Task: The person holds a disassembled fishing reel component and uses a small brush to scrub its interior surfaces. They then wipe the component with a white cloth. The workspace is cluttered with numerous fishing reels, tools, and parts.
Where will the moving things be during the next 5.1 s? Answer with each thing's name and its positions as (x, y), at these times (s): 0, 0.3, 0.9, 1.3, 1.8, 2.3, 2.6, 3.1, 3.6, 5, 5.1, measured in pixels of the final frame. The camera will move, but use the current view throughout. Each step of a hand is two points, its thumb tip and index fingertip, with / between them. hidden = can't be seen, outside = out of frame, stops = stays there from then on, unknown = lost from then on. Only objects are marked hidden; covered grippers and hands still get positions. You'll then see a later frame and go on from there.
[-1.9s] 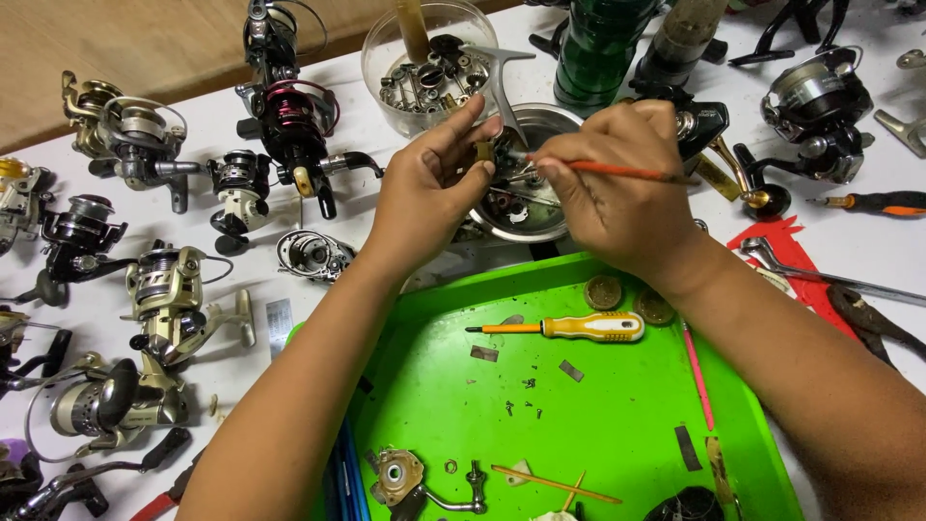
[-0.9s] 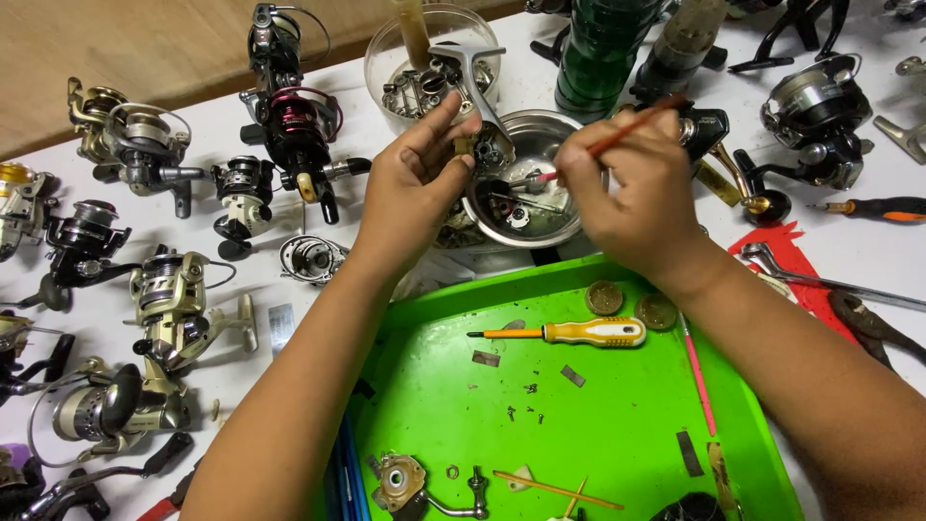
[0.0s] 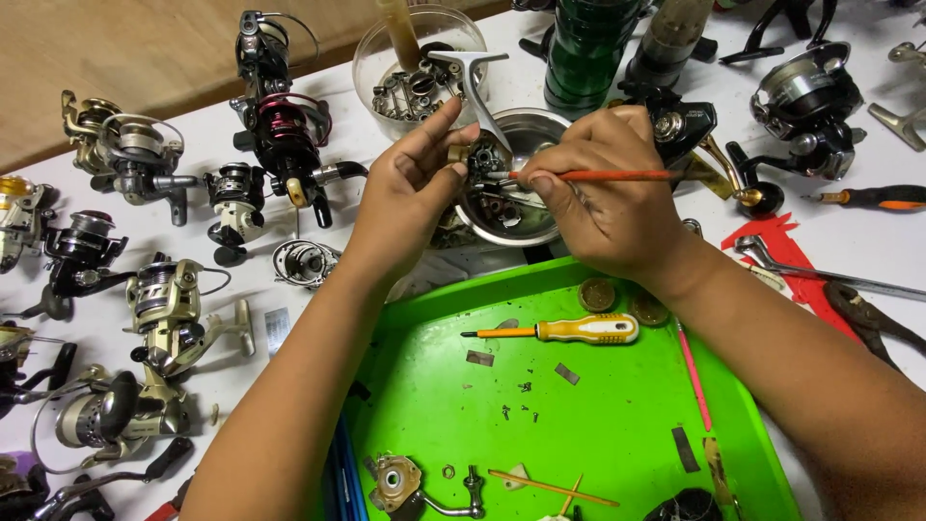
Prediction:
silver fishing reel body: (488, 126) (487, 126) (487, 124) (493, 125) (495, 128) (462, 110) (463, 115) (483, 119) (481, 123) (488, 126) (490, 127)
long orange-handled brush: (593, 175) (595, 179) (594, 183) (592, 182) (585, 164) (553, 140) (597, 153) (592, 176) (582, 195) stops
left hand: (461, 169)/(455, 103) (466, 168)/(454, 103) (471, 168)/(455, 104) (475, 170)/(462, 104) (476, 172)/(463, 106) (449, 157)/(427, 92) (450, 153)/(429, 99) (471, 171)/(448, 105) (474, 170)/(453, 109) (478, 177)/(461, 108) (480, 179)/(461, 110)
right hand: (534, 173)/(523, 173) (532, 180)/(524, 177) (532, 177)/(528, 178) (530, 174)/(519, 174) (529, 165)/(522, 169) (532, 176)/(553, 194) (553, 153)/(548, 177) (535, 169)/(527, 168) (525, 180)/(517, 178) (529, 170)/(518, 164) (527, 180)/(519, 173)

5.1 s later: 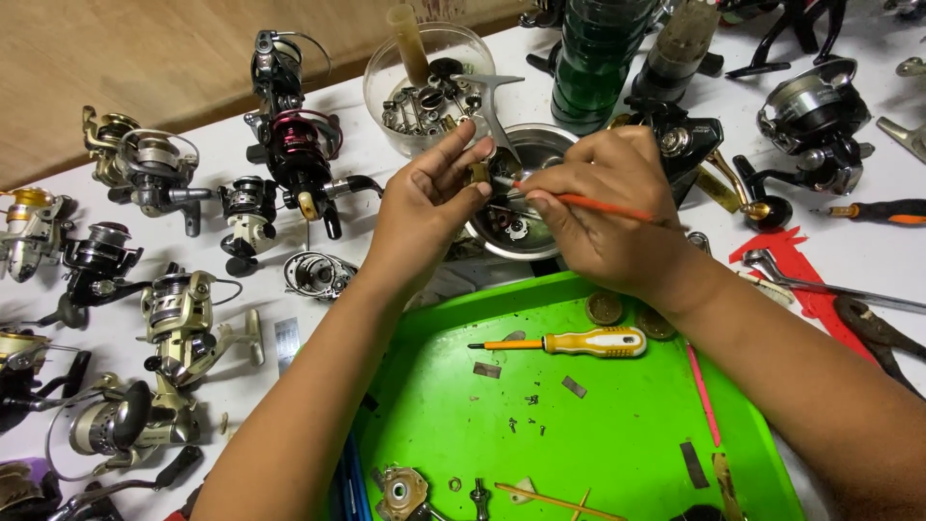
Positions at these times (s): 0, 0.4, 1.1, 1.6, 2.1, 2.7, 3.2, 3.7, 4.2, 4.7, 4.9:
silver fishing reel body: (498, 140) (501, 142) (480, 131) (489, 138) (503, 146) (504, 151) (504, 150) (504, 147) (485, 133) (494, 141) (499, 141)
long orange-handled brush: (593, 204) (594, 199) (559, 157) (611, 172) (604, 185) (606, 187) (606, 188) (617, 173) (557, 154) (620, 169) (613, 169)
left hand: (488, 191)/(470, 124) (491, 191)/(472, 125) (465, 172)/(449, 113) (468, 180)/(459, 114) (486, 192)/(478, 126) (474, 191)/(474, 125) (473, 191)/(477, 125) (478, 190)/(478, 126) (461, 177)/(453, 109) (474, 184)/(465, 117) (482, 187)/(473, 121)
right hand: (535, 194)/(527, 187) (537, 183)/(526, 175) (533, 193)/(557, 207) (563, 167)/(546, 182) (540, 182)/(530, 191) (540, 185)/(528, 187) (537, 187)/(527, 192) (548, 177)/(540, 189) (543, 179)/(557, 204) (561, 162)/(546, 172) (550, 163)/(540, 174)

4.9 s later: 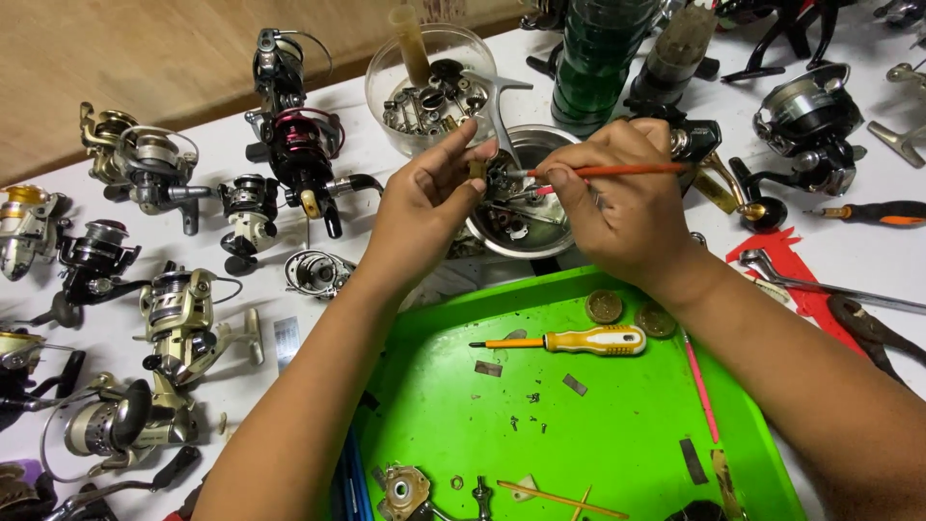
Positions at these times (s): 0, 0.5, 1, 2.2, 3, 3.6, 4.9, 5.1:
long orange-handled brush: (615, 169) (621, 169) (623, 166) (606, 187) (609, 187) (612, 186) (616, 178) (636, 167)
right hand: (553, 163)/(542, 174) (558, 160)/(543, 171) (560, 162)/(544, 170) (537, 186)/(530, 196) (544, 187)/(533, 202) (545, 184)/(534, 190) (548, 170)/(537, 178) (561, 165)/(548, 178)

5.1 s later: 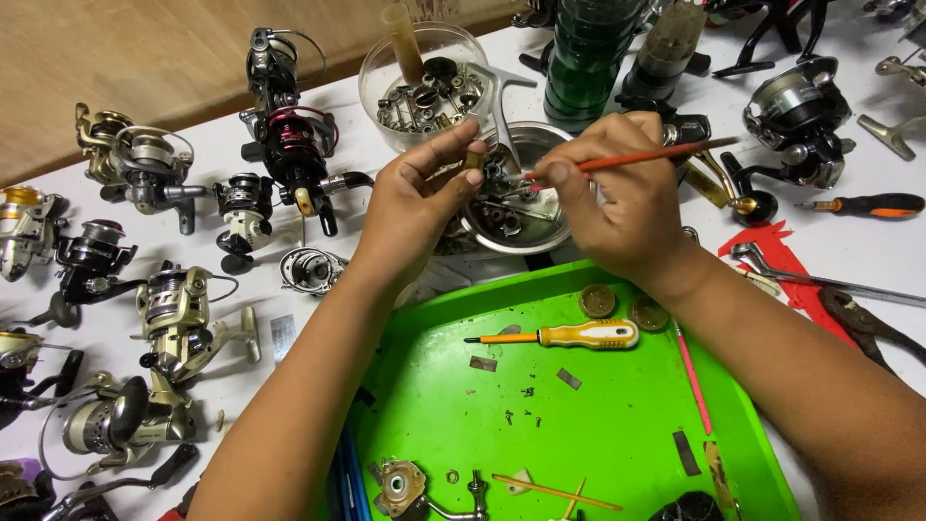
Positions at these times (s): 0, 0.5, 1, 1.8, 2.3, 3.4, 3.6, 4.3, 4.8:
silver fishing reel body: (501, 137) (479, 128) (462, 116) (457, 117) (463, 122) (493, 124) (493, 125) (501, 129) (501, 129)
long orange-handled brush: (622, 159) (631, 100) (541, 104) (582, 134) stops
short pink-handled brush: (544, 185) (544, 185) (544, 185) (544, 185) (543, 158) (563, 171) (565, 172) (560, 165) (565, 160)
left hand: (482, 176)/(470, 123) (464, 161)/(452, 117) (461, 164)/(445, 111) (464, 153)/(448, 113) (450, 150)/(448, 114) (486, 181)/(484, 133) (488, 183)/(484, 135) (492, 192)/(487, 142) (491, 193)/(489, 146)
right hand: (551, 160)/(539, 173) (582, 114)/(571, 138) (531, 117)/(537, 93) (567, 188)/(573, 176) (548, 166)/(549, 157) (550, 177)/(540, 169) (552, 180)/(540, 171) (547, 175)/(546, 174) (549, 167)/(543, 158)

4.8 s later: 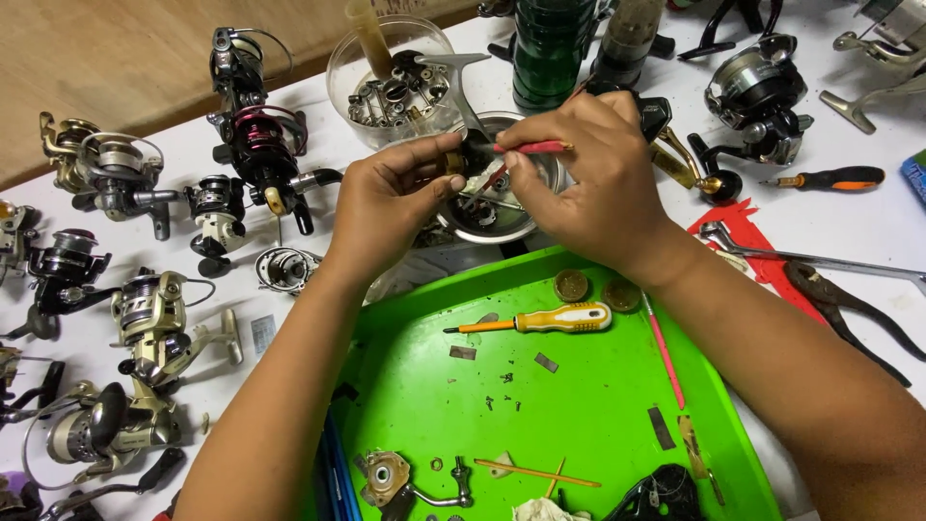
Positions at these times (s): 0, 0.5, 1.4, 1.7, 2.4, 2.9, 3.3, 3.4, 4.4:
short pink-handled brush: (524, 148) (526, 149) (519, 166) (529, 142) (524, 150) (526, 151) (523, 162) (516, 170) (527, 152)
right hand: (513, 155)/(506, 146) (518, 156)/(511, 149) (516, 188)/(517, 184) (520, 149)/(515, 146) (518, 156)/(513, 149) (513, 156)/(512, 157) (512, 165)/(509, 161) (504, 174)/(501, 171) (516, 158)/(515, 155)

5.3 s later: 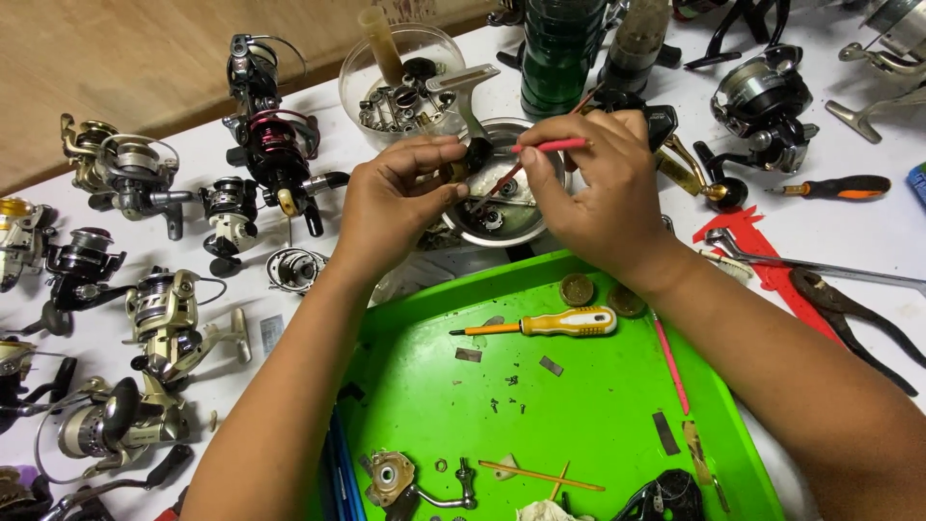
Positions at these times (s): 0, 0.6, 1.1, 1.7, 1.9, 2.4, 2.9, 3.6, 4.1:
silver fishing reel body: (472, 127) (469, 121) (463, 122) (465, 122) (462, 119) (468, 126) (466, 127) (472, 126) (486, 145)
short pink-handled brush: (540, 146) (540, 150) (532, 179) (527, 185) (528, 177) (531, 165) (527, 173) (533, 168) (541, 157)
right hand: (530, 151)/(524, 154) (528, 154)/(521, 146) (521, 181)/(518, 175) (511, 180)/(505, 176) (512, 178)/(503, 173) (522, 167)/(510, 160) (519, 176)/(512, 175) (522, 168)/(516, 166) (525, 171)/(527, 170)

